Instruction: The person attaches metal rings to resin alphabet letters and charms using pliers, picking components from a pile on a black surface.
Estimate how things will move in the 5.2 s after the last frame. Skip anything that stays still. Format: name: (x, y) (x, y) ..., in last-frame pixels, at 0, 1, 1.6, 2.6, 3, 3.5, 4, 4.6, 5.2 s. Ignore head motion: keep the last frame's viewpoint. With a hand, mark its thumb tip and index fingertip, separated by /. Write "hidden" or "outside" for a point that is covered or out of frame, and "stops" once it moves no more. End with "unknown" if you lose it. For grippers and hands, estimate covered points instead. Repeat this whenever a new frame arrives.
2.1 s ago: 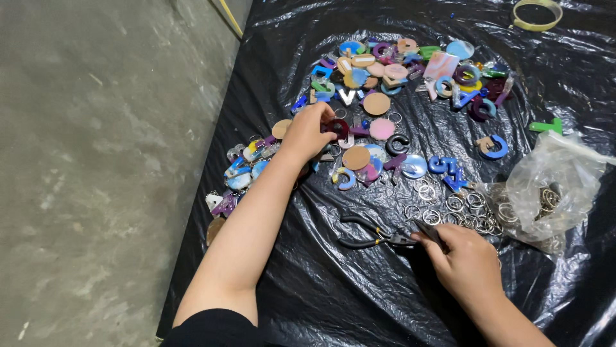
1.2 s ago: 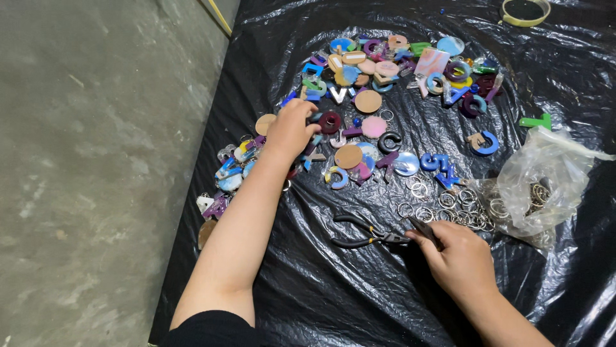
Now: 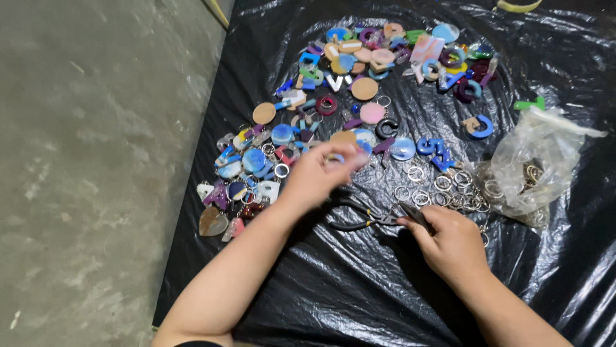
pale pink resin letter J: (359, 159) (360, 219) (359, 234) (353, 241) (353, 240) (352, 242) (349, 240) (346, 237) (350, 249)
dark needle-nose pliers: (415, 215) (407, 223) (403, 245) (399, 252) (399, 246) (396, 249) (394, 250) (398, 248) (398, 255)
left hand: (352, 162)/(348, 153) (349, 225)/(357, 201) (367, 243)/(366, 225) (359, 248)/(372, 227) (367, 256)/(370, 237) (367, 249)/(368, 234) (363, 247)/(361, 232) (364, 242)/(357, 229) (366, 256)/(369, 249)
right hand: (404, 221)/(417, 230) (399, 236)/(419, 245) (392, 261)/(418, 264) (387, 270)/(411, 270) (388, 260)/(425, 262) (383, 261)/(414, 265) (381, 264)/(411, 265) (385, 261)/(416, 264) (385, 272)/(403, 274)

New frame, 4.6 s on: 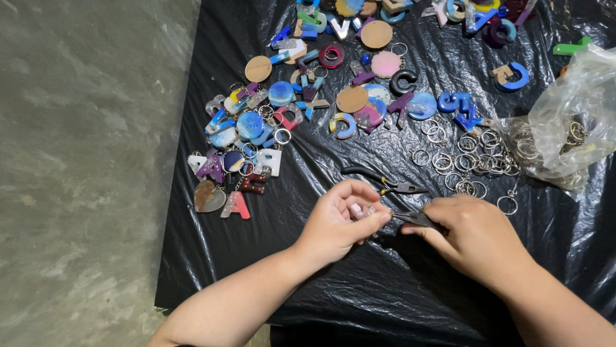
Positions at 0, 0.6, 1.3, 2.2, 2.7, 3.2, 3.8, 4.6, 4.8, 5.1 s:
pale pink resin letter J: (364, 211) (370, 225) (371, 221) (375, 218) (368, 218) (367, 220) (369, 220) (372, 220) (373, 219) hidden
dark needle-nose pliers: (420, 220) (423, 228) (425, 225) (413, 223) (409, 228) (411, 229) (412, 226) stops
left hand: (385, 216)/(376, 201) (390, 233)/(392, 224) (392, 228)/(395, 219) (388, 220)/(389, 211) (381, 224)/(382, 218) (383, 224)/(383, 216) (384, 222)/(383, 214) (388, 221)/(385, 211) (389, 218)/(386, 212) (380, 218)/(388, 214)
right hand: (406, 235)/(440, 237) (409, 247)/(427, 249) (409, 242)/(444, 243) (396, 237)/(427, 243) (392, 242)/(414, 242) (394, 244)/(423, 246) (395, 240)/(432, 247) (397, 238)/(432, 247) (397, 238)/(433, 247) (399, 241)/(440, 248)

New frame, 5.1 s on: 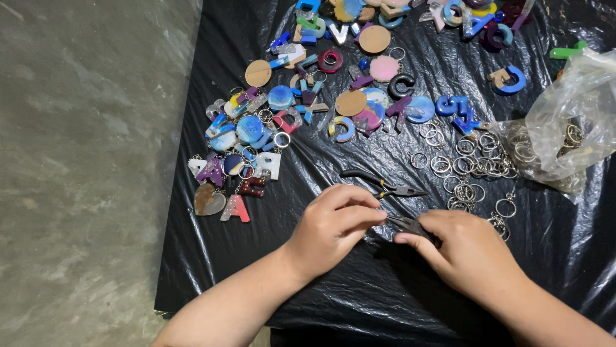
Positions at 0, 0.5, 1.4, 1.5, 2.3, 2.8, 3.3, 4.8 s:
left hand: (377, 219)/(384, 215) (386, 224)/(386, 206) (377, 217)/(377, 217) (375, 215)/(376, 217) (383, 224)/(381, 224) (382, 228)/(380, 230) (381, 228)/(381, 226) (380, 225)/(376, 227)
right hand: (397, 242)/(437, 249) (403, 237)/(442, 247) (394, 240)/(425, 250) (394, 240)/(418, 247) (395, 243)/(405, 242) (398, 246)/(418, 248) (400, 247)/(426, 254) (388, 255)/(426, 251)

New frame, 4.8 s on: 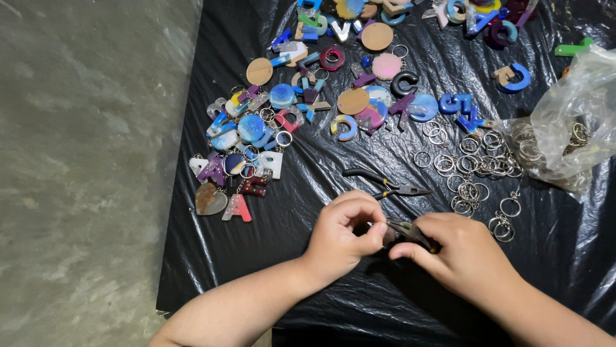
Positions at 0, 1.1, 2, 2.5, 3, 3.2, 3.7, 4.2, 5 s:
pale pink resin letter J: (383, 236) (388, 248) (393, 265) (394, 245) (382, 245) (377, 246) (378, 238) (354, 204) hidden
dark needle-nose pliers: (412, 232) (414, 234) (419, 239) (422, 231) (419, 235) (418, 235) (424, 228) (429, 206) (442, 198)
left hand: (385, 225)/(382, 227) (392, 233)/(386, 236) (395, 237)/(393, 237) (402, 246)/(394, 227) (391, 229)/(395, 224) (390, 230)/(390, 224) (388, 223)/(390, 216) (365, 184)/(360, 175) (262, 133)/(254, 113)
right hand: (392, 256)/(431, 251) (405, 249)/(407, 233) (413, 244)/(417, 245) (410, 241)/(429, 253) (401, 249)/(405, 253) (400, 250)/(401, 251) (402, 244)/(429, 248) (412, 218)/(427, 224) (424, 199)/(430, 205)

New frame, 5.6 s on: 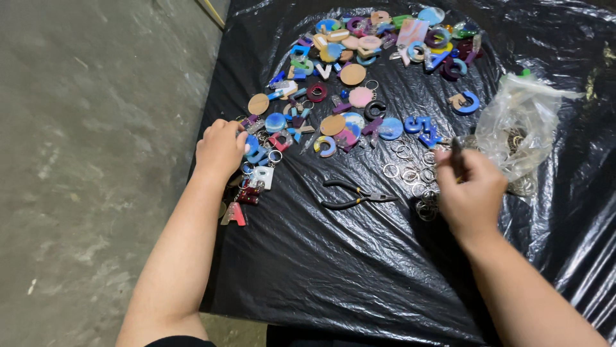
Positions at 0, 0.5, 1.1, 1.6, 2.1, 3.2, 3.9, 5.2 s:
dark needle-nose pliers: (458, 160) (419, 178) (451, 158) (464, 149) (456, 152) (445, 171) (463, 203) (443, 163)
left hand: (244, 133)/(240, 133) (337, 180)/(327, 155) (412, 204)/(414, 176) (395, 156)/(395, 153) (398, 138)/(395, 134) (416, 172)/(412, 162) (408, 159)/(408, 157) (416, 166)/(414, 160)
right hand: (438, 153)/(441, 175) (422, 185)/(412, 173) (454, 168)/(463, 180) (459, 155)/(456, 151) (447, 158)/(439, 152) (437, 186)/(456, 191) (461, 226)/(484, 223) (430, 172)/(429, 170)

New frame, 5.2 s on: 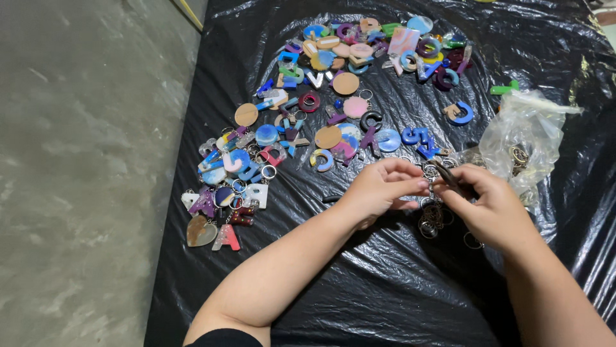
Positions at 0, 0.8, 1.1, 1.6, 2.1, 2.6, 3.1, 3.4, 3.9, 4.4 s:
dark needle-nose pliers: (451, 180) (447, 191) (444, 194) (442, 193) (440, 194) (440, 196) (437, 195) (438, 189) (451, 176) (409, 192)
black pliers with yellow-banded handles: (333, 200) (333, 200) (333, 200) (333, 200) (333, 200) (333, 200) (333, 200) (366, 206) (377, 162) (362, 103)
small metal jump ring: (429, 180) (427, 169) (428, 175) (429, 172) (428, 173) (426, 176) (421, 175) (425, 170) (442, 155) hidden
left hand: (425, 184)/(422, 177) (418, 165)/(409, 163) (424, 173)/(417, 171) (425, 173)/(418, 168) (424, 172)/(416, 156) (423, 174)/(416, 162) (346, 239)/(343, 192) (352, 217)/(348, 203) (378, 167)/(352, 171) (353, 115)/(354, 128)
right hand: (439, 190)/(436, 187) (447, 211)/(433, 203) (445, 213)/(431, 205) (441, 210)/(424, 203) (436, 211)/(420, 207) (435, 211)/(420, 209) (437, 214)/(420, 208) (440, 209)/(424, 204) (450, 196)/(434, 191) (411, 204)/(409, 186)

